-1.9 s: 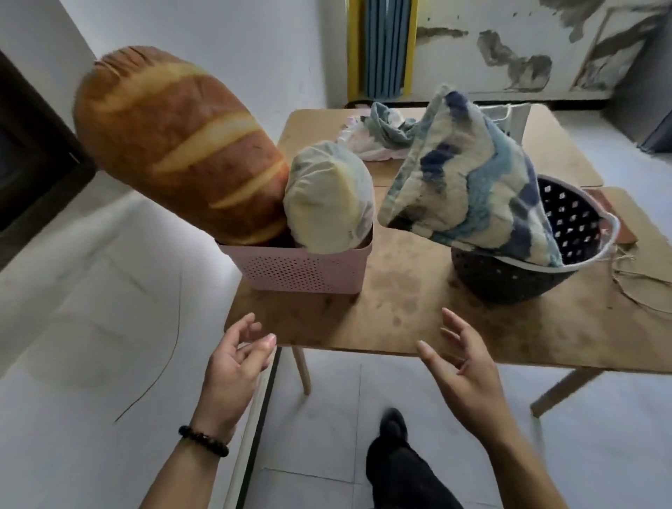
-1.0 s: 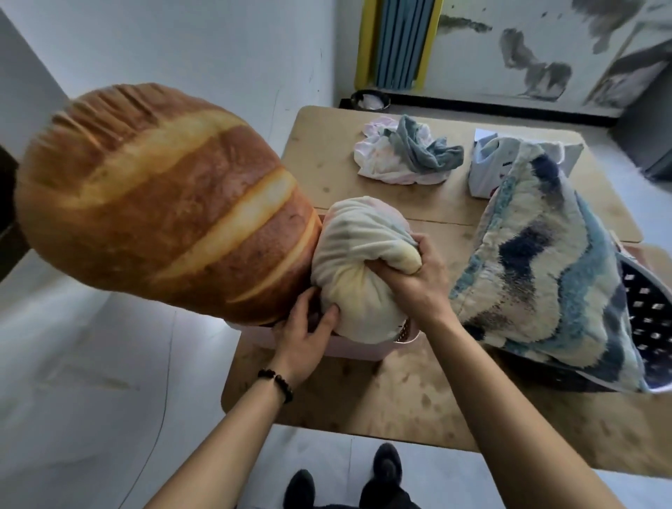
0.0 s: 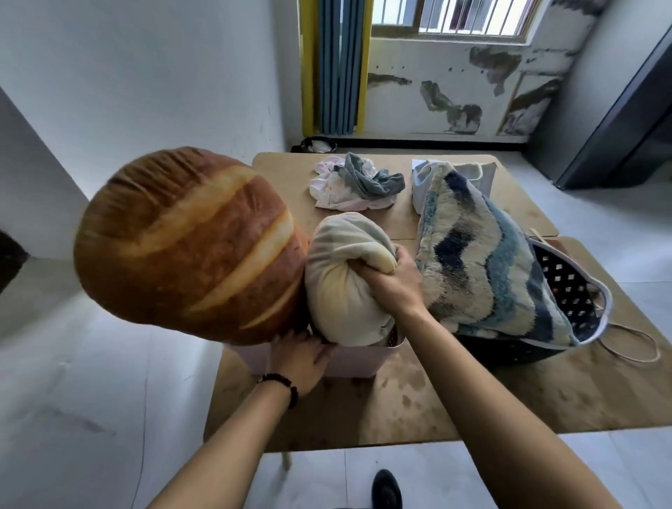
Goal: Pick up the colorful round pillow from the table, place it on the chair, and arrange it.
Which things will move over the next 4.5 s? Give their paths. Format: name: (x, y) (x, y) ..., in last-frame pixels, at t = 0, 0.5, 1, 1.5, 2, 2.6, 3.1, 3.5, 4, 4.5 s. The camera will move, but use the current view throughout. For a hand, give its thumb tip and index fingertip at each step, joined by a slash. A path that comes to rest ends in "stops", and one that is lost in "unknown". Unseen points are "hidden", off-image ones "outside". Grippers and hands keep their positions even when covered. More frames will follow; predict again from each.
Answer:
pastel shell-shaped round pillow: (350, 278) (417, 151) (639, 303) hidden hidden hidden hidden hidden hidden hidden
left hand: (333, 342)/(323, 343) (339, 307)/(330, 339) (406, 255)/(411, 252) unknown
right hand: (350, 261)/(376, 246) (521, 82)/(516, 88) outside unknown

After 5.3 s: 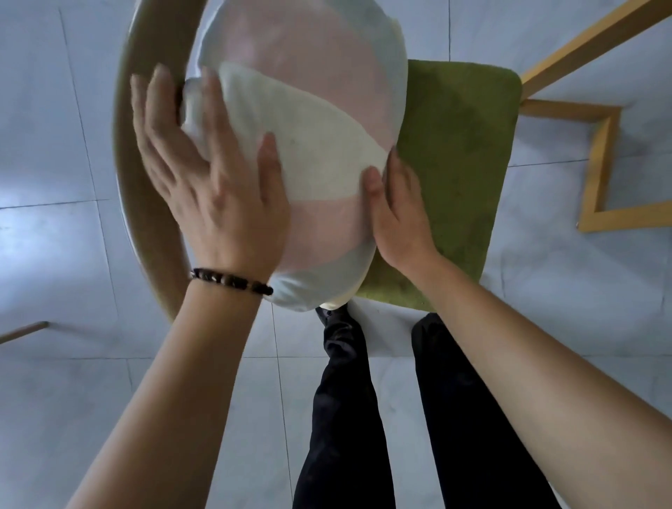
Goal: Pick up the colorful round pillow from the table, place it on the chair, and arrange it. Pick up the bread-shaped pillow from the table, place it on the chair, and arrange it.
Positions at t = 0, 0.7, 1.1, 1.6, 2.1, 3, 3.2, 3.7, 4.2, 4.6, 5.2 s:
pastel shell-shaped round pillow: (304, 152) (292, 150) (295, 154) (289, 153) (285, 155) (318, 152) stops
left hand: (257, 130)/(203, 83) (333, 126)/(313, 67) (360, 62)/(348, 20) (310, 155)/(286, 92) (302, 202)/(267, 152) unknown
right hand: (369, 164)/(386, 139) (410, 79)/(437, 58) (330, 239)/(369, 201) (356, 74)/(378, 47) (318, 279)/(360, 232) unknown

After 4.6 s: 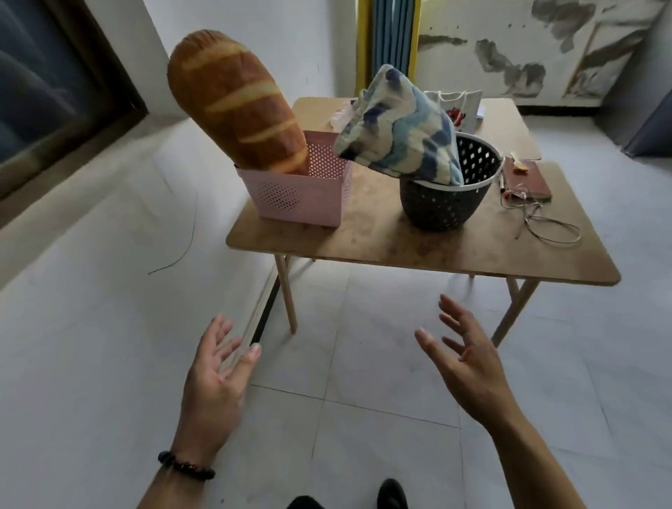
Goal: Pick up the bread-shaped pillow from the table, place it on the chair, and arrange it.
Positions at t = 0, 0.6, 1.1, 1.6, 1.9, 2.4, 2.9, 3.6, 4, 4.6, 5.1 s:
bread-shaped pillow: (242, 107) (242, 107) (235, 99) (257, 6) (298, 3) (329, 152) hidden hidden hidden hidden hidden
left hand: (253, 347)/(223, 309) (210, 154)/(197, 146) (236, 104)/(226, 106) outside/(232, 6) outside (358, 120)/(389, 150) unknown
right hand: (418, 336)/(438, 292) (293, 156)/(310, 136) (254, 127)/(277, 99) (268, 21)/outside (272, 15)/outside (289, 175)/(388, 205) unknown

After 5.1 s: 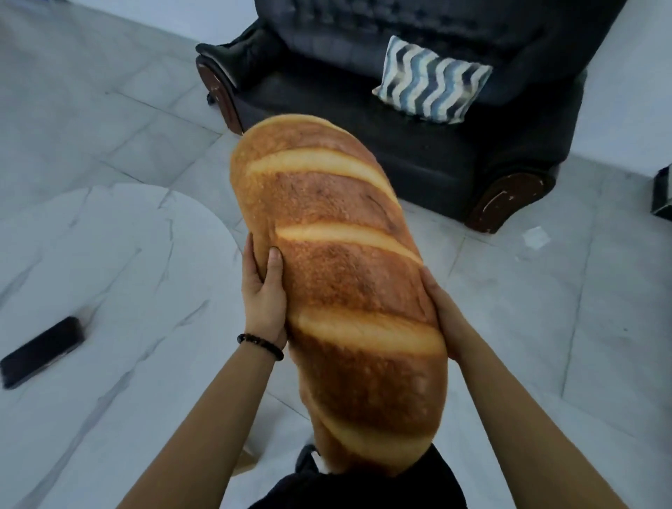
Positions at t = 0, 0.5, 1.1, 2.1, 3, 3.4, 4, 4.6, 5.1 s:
bread-shaped pillow: (341, 283) (342, 267) (345, 258) (352, 256) (351, 255) (352, 252) (355, 248) (358, 253) (352, 252)
left hand: (270, 249)/(252, 231) (328, 258)/(312, 260) (343, 261)/(313, 258) (329, 228)/(317, 223) (337, 270)/(321, 273) unknown
right hand: (415, 265)/(394, 275) (359, 256)/(374, 246) (358, 264)/(369, 247) (346, 295)/(339, 273) (310, 244)/(308, 227) unknown

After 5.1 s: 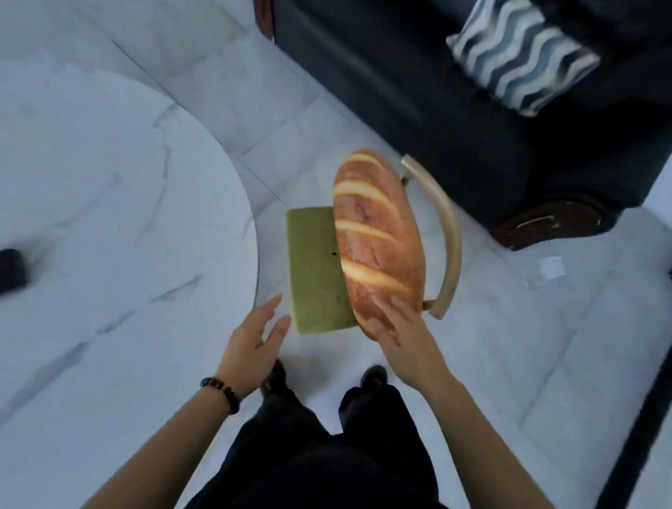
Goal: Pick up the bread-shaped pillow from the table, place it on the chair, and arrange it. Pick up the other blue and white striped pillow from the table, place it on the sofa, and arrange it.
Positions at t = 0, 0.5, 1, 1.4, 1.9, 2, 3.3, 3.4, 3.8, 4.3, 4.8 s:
left hand: (284, 318)/(279, 295) outside unknown
right hand: (374, 318)/(376, 296) (429, 348)/(412, 320) outside unknown

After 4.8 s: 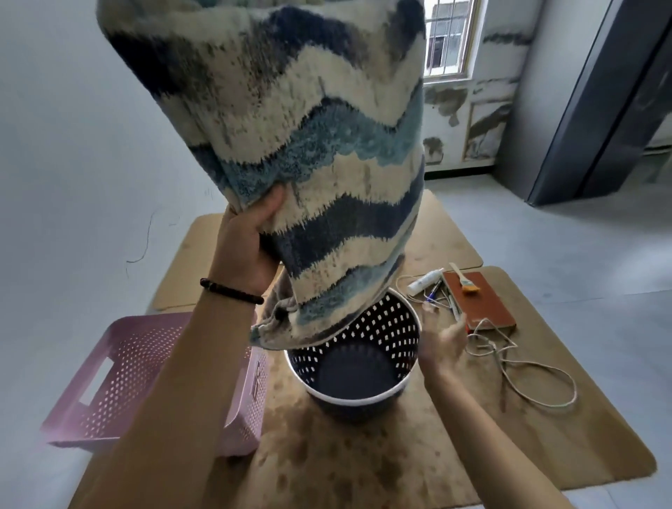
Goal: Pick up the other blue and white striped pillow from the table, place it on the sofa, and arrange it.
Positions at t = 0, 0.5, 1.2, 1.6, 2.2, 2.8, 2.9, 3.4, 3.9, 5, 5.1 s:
blue and white wavy striped pillow: (304, 157) (416, 174) outside outside outside (569, 431) (583, 405) outside hidden hidden hidden
dark perforated round basket with white rim: (354, 357) (354, 357) (354, 357) (354, 357) (480, 479) (386, 350) (375, 347) (373, 358) hidden hidden hidden
left hand: (285, 193)/(281, 169) (338, 132)/(333, 109) outside/(643, 433) outside (469, 418)/(470, 387) (344, 366)/(337, 351) (341, 370)/(327, 356) (501, 370)/(480, 348) unknown
right hand: (422, 295)/(456, 313) (473, 215)/(485, 209) outside unknown

